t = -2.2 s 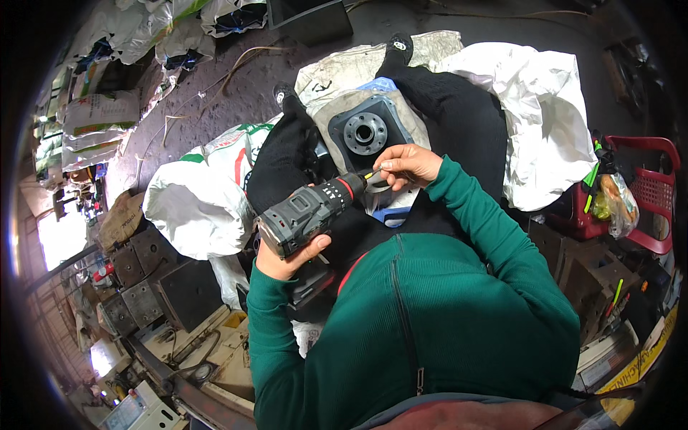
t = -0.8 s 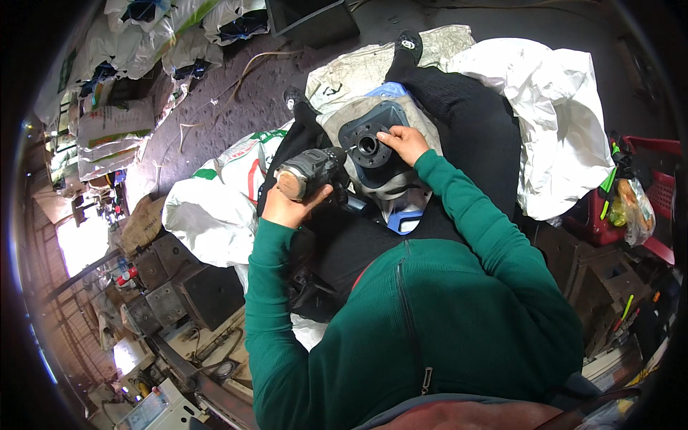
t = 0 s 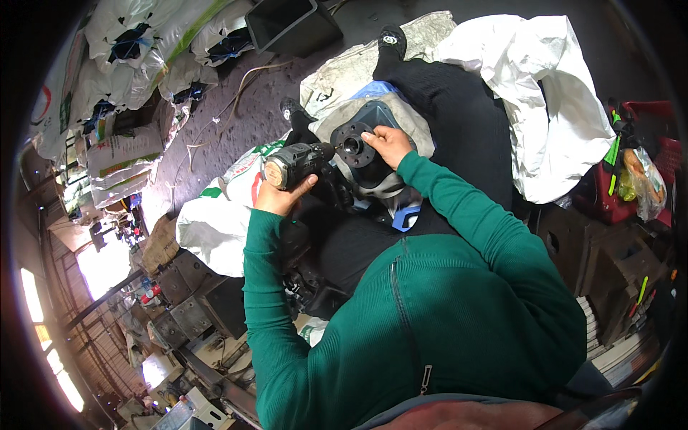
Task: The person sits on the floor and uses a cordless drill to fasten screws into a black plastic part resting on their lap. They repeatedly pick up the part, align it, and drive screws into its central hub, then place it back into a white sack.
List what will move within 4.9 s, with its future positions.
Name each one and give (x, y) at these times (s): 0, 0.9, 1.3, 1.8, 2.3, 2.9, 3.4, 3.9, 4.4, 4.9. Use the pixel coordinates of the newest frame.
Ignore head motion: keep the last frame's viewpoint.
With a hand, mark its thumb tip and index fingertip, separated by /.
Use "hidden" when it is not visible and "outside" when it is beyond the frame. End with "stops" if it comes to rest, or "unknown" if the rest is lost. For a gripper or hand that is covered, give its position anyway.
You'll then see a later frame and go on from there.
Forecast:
grey cordless drill: (294, 164) (305, 157) (310, 157) (307, 204) (333, 206) (313, 211) (323, 221) (309, 201) (319, 184) (323, 181)
handful of small screws: hidden hidden hidden (405, 149) (396, 166) (397, 175) (397, 183) hidden hidden hidden
left hand: (315, 180)/(301, 162) (317, 179)/(308, 155) (323, 177)/(313, 157) (336, 225)/(321, 200) (355, 231)/(343, 208) (336, 235)/(324, 214) (341, 241)/(327, 206) (328, 224)/(318, 201) (328, 206)/(323, 182) (330, 198)/(327, 175)
right hand: (363, 137)/(379, 148) (373, 146)/(384, 149) (373, 147)/(387, 148) (397, 118)/(382, 133) (401, 120)/(365, 143) (382, 157)/(372, 157) (378, 168)/(369, 168) (391, 148)/(391, 150) (378, 146)/(382, 146) (376, 147)/(379, 149)

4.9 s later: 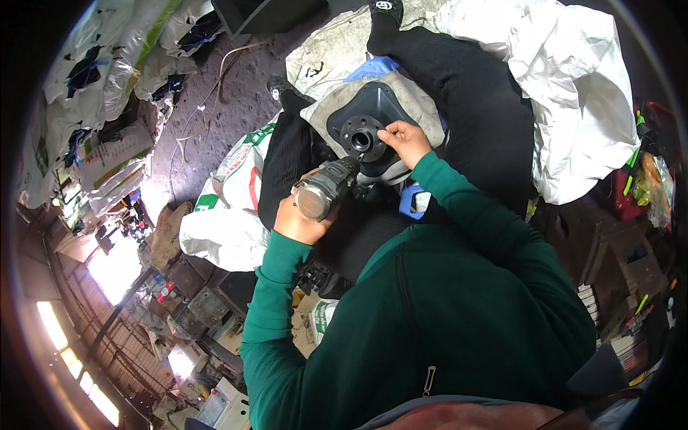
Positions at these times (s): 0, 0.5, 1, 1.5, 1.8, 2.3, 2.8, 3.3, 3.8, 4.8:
grey cordless drill: (325, 188) (326, 193) (352, 224) (346, 229) (339, 228) (337, 223) (326, 190) (341, 177) (342, 170) (354, 229)
left hand: (334, 207)/(328, 181) (345, 215)/(330, 189) (375, 246)/(359, 218) (367, 245)/(354, 220) (362, 245)/(345, 219) (359, 241)/(340, 205) (346, 212)/(332, 187) (349, 199)/(340, 165) (353, 194)/(343, 166) (374, 251)/(359, 218)
right hand: (379, 134)/(382, 134) (378, 129)/(385, 126) (420, 115)/(381, 136) (402, 143)/(380, 136) (395, 151)/(380, 132) (391, 147)/(377, 133) (384, 142)/(386, 139) (372, 152)/(379, 154) (372, 152)/(380, 155) (413, 131)/(392, 133)

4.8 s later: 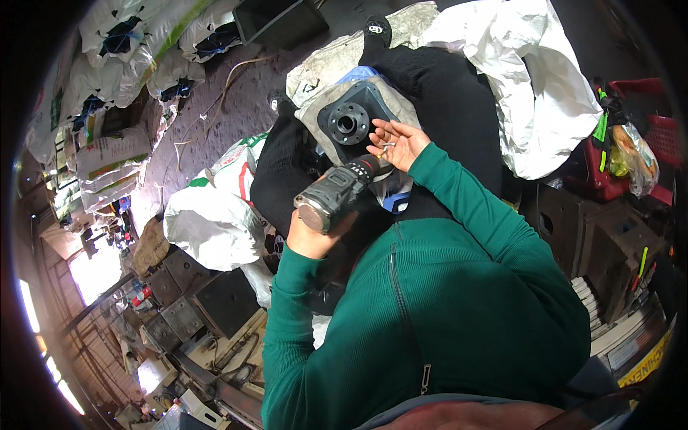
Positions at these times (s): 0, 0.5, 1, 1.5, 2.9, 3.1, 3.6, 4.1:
grey cordless drill: (333, 195) (315, 177) (315, 169) (299, 125) (316, 103) (303, 134) (231, 284) (305, 290)
black plastic horn with round hub: (354, 120) (354, 120) (354, 120) (355, 121) (359, 116) (353, 113) (304, 117) (251, 265)
left hand: (352, 218)/(339, 184) (335, 204)/(324, 180) (335, 200)/(325, 169) (315, 164)/(303, 142) (332, 148)/(322, 131) (340, 158)/(326, 140) (306, 251)/(275, 219) (354, 270)/(332, 237)
right hand: (392, 122)/(373, 124) (373, 139)/(364, 143) (374, 131)/(365, 136) (371, 119)/(374, 124) (358, 128)/(366, 133) (363, 131)/(372, 134) (330, 124)/(343, 127) (239, 246)/(248, 244)

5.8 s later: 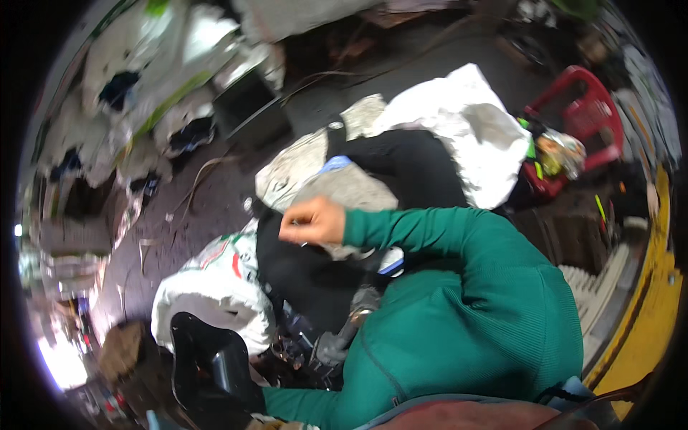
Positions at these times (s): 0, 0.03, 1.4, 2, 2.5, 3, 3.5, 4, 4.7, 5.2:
grey cordless drill: (357, 317) (357, 317) (357, 317) (357, 317) (361, 295) (358, 249) (366, 238) (374, 245) (332, 214) (312, 196)
black plastic horn: (213, 368) (216, 359) (336, 204) stops
round black perforated hub: hidden hidden (429, 102) (336, 195) stops
left hand: (199, 329)/(199, 325) (201, 326)/(201, 321) (335, 244)/(326, 233) (338, 275)/(329, 264) (363, 312)/(341, 290) (364, 295)/(325, 262) (365, 296)/(331, 262) (367, 311)/(348, 266) (332, 285)/(299, 250) (319, 260)/(293, 237)
right hand: (290, 238)/(289, 235) (314, 205)/(313, 204) (450, 108)/(448, 101) (353, 210)/(346, 205) (370, 209)/(352, 191) (381, 218)/(346, 185) (382, 229)/(337, 211) (393, 250)/(342, 255) (350, 209)/(344, 220) (360, 182)/(360, 181)

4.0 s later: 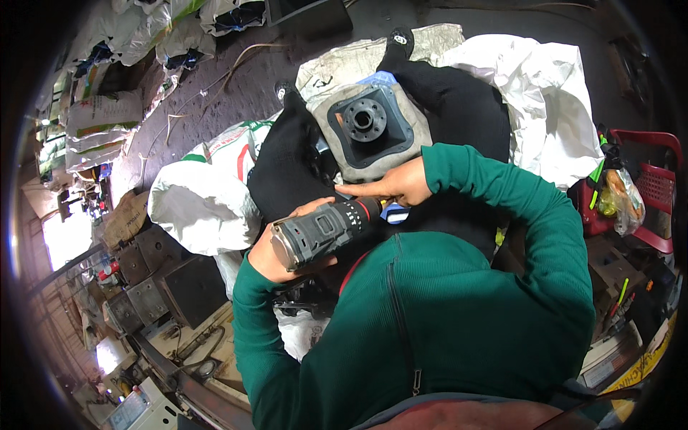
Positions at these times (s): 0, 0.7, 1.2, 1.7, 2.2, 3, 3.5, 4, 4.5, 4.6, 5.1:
grey cordless drill: (320, 231) (297, 163) (286, 130) (302, 93) (311, 91) (331, 89) (331, 80) (313, 88) (347, 228) (342, 233) (337, 232)
left hand: (334, 264)/(332, 209) (311, 221)/(291, 172) (311, 188)/(293, 154) (315, 156)/(300, 135) (307, 149)/(295, 137) (314, 137)/(307, 119) (319, 143)/(310, 122) (327, 150)/(315, 130) (344, 260)/(346, 222) (343, 267)/(339, 226) (349, 262)/(337, 224)
right hand: (399, 205)/(339, 190) (371, 140)/(360, 150) (397, 113)/(400, 112) (373, 117)/(374, 117) (362, 109)/(360, 110) (362, 115)/(366, 114) (368, 116)/(374, 112) (371, 113)/(374, 108) (343, 106)/(354, 108) (342, 115)/(347, 113) (348, 101)/(353, 105)

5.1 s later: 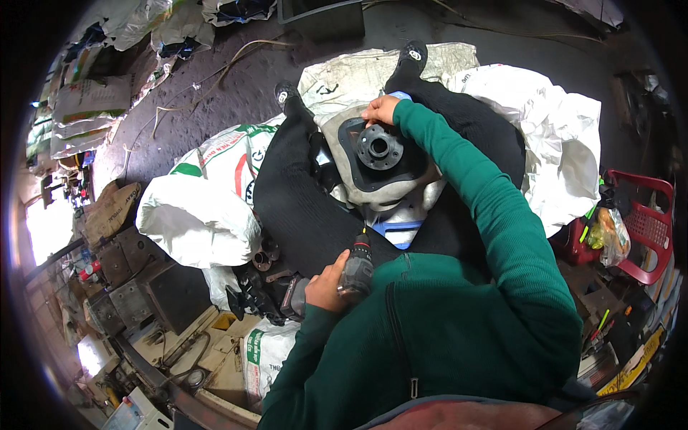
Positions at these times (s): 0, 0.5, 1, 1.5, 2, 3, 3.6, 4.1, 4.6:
grey cordless drill: (356, 270) (359, 271) (360, 267) (359, 260) hidden hidden (357, 241) (361, 241) hidden
black square plastic container: hidden hidden hidden hidden hidden (521, 223) (580, 255) (573, 271) (591, 263)
left hand: (353, 287)/(343, 250) (357, 289)/(345, 251) (354, 293)/(348, 243) (352, 285)/(351, 237) unknown
right hand: (359, 118)/(363, 121) (367, 125)/(366, 121) (432, 138)/(432, 129) (538, 135)/(540, 129) (477, 236)/(477, 233) (508, 236)/(511, 241) (572, 279)/(567, 274) (571, 289)/(568, 287) (587, 272)/(582, 269)

